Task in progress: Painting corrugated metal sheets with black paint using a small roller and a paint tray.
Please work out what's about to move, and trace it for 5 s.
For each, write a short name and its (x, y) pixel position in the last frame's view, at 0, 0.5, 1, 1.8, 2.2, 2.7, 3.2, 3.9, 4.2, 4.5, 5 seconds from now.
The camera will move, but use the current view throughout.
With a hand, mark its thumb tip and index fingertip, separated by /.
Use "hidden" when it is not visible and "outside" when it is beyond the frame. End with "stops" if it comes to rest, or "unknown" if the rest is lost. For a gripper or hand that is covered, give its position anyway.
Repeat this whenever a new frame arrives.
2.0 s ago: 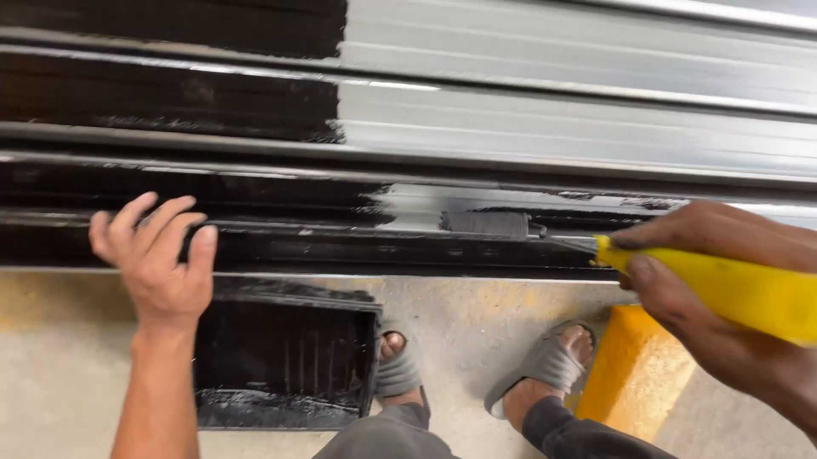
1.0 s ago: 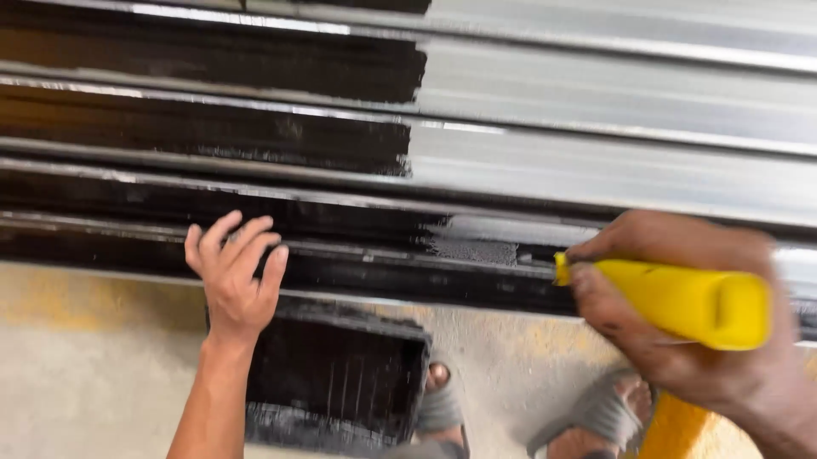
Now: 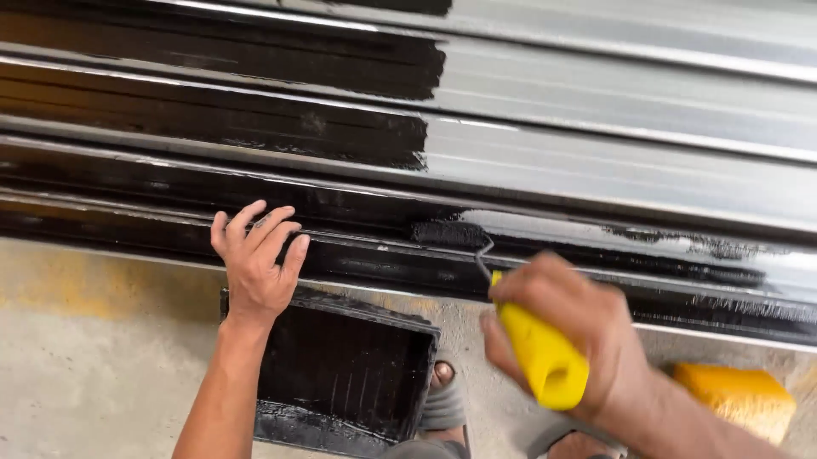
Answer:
small paint roller with yellow handle: (500, 288) (465, 331) (486, 332) (537, 334) (579, 344) (604, 341) (645, 331) (712, 359) (729, 359) (743, 368) (815, 368)
left hand: (304, 239)/(300, 232) (302, 237)/(294, 229) (308, 232)/(297, 226) (303, 226)/(299, 224) (303, 230)/(298, 230) (301, 227)/(296, 225) (298, 236)/(297, 228) (307, 244)/(301, 231) (312, 251)/(304, 233) (318, 250)/(307, 233) (322, 260)/(307, 236)
right hand: (484, 326)/(490, 299) (445, 376)/(449, 345) (465, 365)/(471, 344) (516, 363)/(524, 336) (559, 362)/(568, 340) (585, 369)/(595, 344) (625, 363)/(637, 334) (687, 392)/(696, 360) (702, 399)/(714, 368) (721, 405)/(724, 379) (793, 401)/(798, 373)

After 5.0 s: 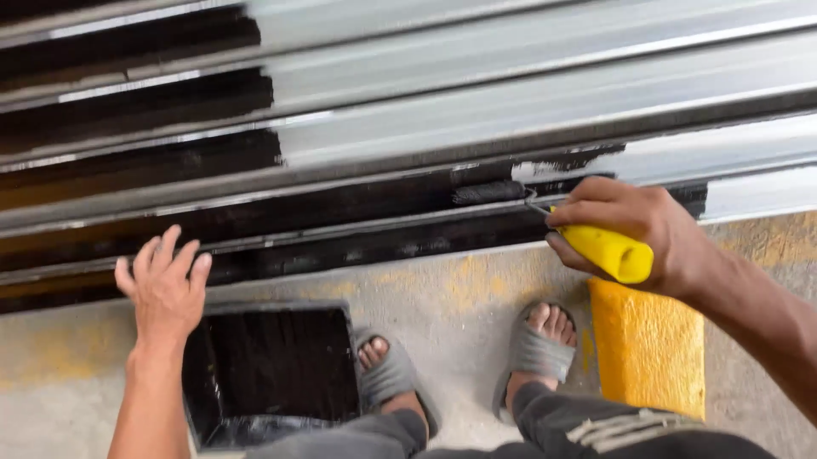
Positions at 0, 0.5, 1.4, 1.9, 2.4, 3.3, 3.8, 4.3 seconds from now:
small paint roller with yellow handle: (557, 217) (583, 212) (648, 191) (651, 184) (684, 197) (719, 195) (474, 252) (226, 310)
left hand: (205, 259)/(197, 246) (202, 256)/(187, 242) (202, 269)/(185, 257) (205, 265)/(178, 242) (202, 263)/(178, 246) (209, 266)/(187, 244) (172, 255)/(143, 231) outside/(302, 443)
right hand: (550, 250)/(548, 227) (582, 256)/(580, 232) (647, 236)/(639, 200) (656, 228)/(646, 199) (686, 236)/(676, 209) (723, 225)/(714, 195) unknown

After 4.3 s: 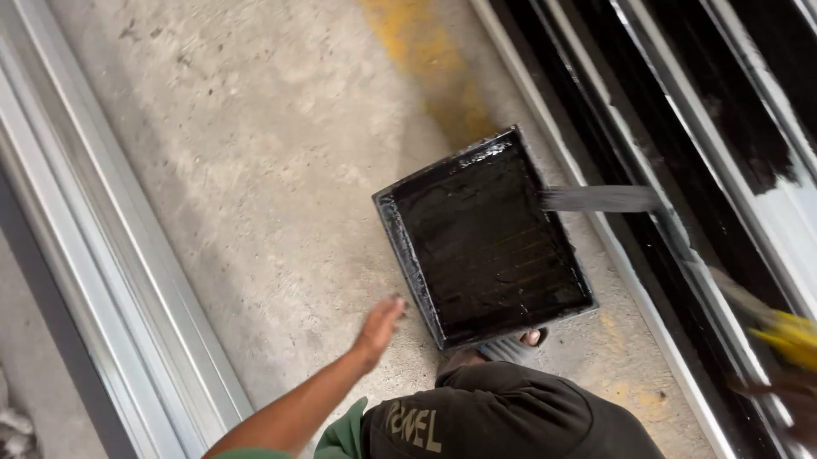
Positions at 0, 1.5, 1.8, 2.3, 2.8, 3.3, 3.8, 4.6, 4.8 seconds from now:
small paint roller with yellow handle: (734, 296) (490, 241) (473, 221) (460, 226) (498, 213) (470, 229) (561, 309) (551, 275) (715, 366)
black paint tray: (485, 240) (492, 204) (487, 204) (488, 203) (487, 204) (483, 200) (482, 201) (471, 212) (452, 201)
left hand: (402, 299)/(408, 299) (440, 286)/(439, 280) (439, 284)/(438, 275) (438, 283)/(435, 274) (438, 284)/(436, 276) (438, 280)/(436, 271) (433, 285)/(434, 273) (435, 286)/(446, 283) (424, 288)/(425, 292)
right hand: (733, 294)/(691, 310) (498, 256)/(495, 245) (481, 235)/(478, 225) (470, 239)/(464, 229) (503, 229)/(504, 218) (483, 240)/(476, 231) (582, 333)/(575, 313) (567, 294)/(563, 283) (736, 419)/(716, 365)

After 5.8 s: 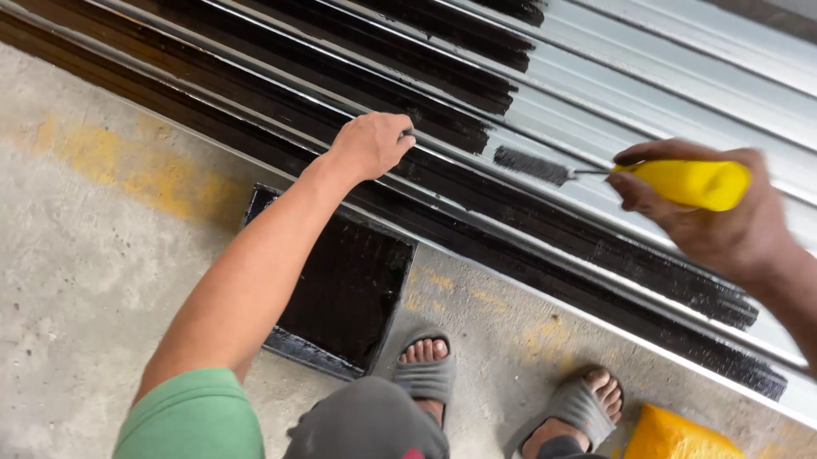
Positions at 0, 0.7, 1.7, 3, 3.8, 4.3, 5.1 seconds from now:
small paint roller with yellow handle: (623, 172) (521, 151) (512, 175) (600, 226) (654, 260) (687, 281) (703, 301)
left hand: (409, 138)/(400, 146) (417, 143)/(421, 153) (422, 140)/(426, 144) (426, 140)/(429, 141) (422, 145)/(424, 147) (424, 145)/(427, 142) (418, 146)/(418, 136)
right hand: (616, 185)/(618, 165) (514, 168)/(519, 145) (506, 191)/(508, 172) (621, 264)/(598, 228) (667, 289)/(648, 271) (708, 307)/(681, 290) (700, 333)/(692, 304)

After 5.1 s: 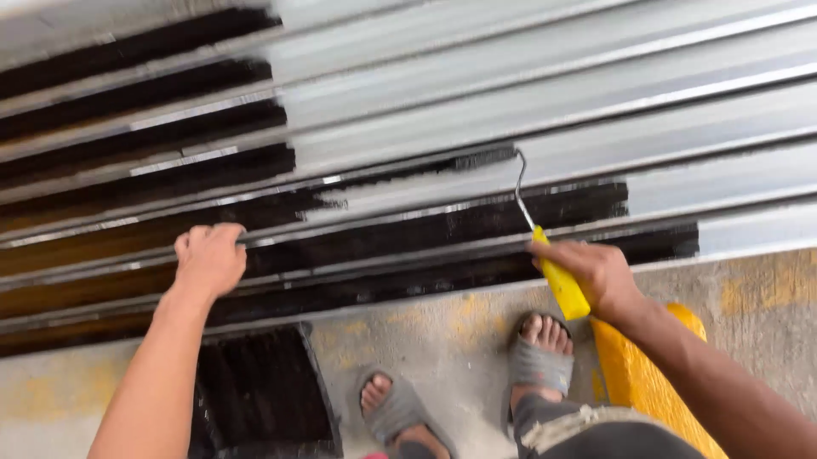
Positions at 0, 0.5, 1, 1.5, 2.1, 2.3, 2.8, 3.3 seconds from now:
small paint roller with yellow handle: (537, 235) (549, 240) (579, 239) (612, 236) (673, 228) (684, 225) (715, 216) (715, 211)
right hand: (553, 265)/(528, 245) (564, 272)/(556, 240) (594, 269)/(587, 239) (633, 263)/(624, 237) (698, 254)/(680, 227) (714, 252)/(696, 225) (741, 244)/(724, 221) (747, 232)/(726, 209)

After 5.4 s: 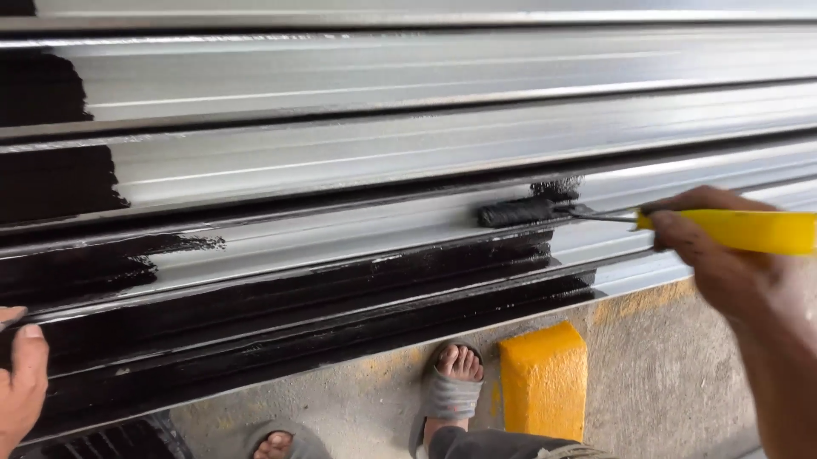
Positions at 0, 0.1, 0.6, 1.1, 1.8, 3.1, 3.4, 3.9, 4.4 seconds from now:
small paint roller with yellow handle: (645, 222) (631, 220) (582, 232) (521, 255) (440, 283) (190, 308) (125, 323) (72, 310) (104, 410)
left hand: (34, 330)/(27, 332) (28, 330)/(25, 315) (34, 330)/(26, 311) (32, 326)/(29, 319) (23, 327)/(30, 315) (5, 331)/(13, 315) stops
right hand: (658, 213)/(649, 212) (639, 220)/(638, 217) (593, 232)/(588, 226) (528, 257)/(527, 252) (444, 289)/(444, 274) (153, 326)/(198, 316) (71, 343)/(138, 331) (5, 328)/(88, 321) (102, 449)/(96, 421)

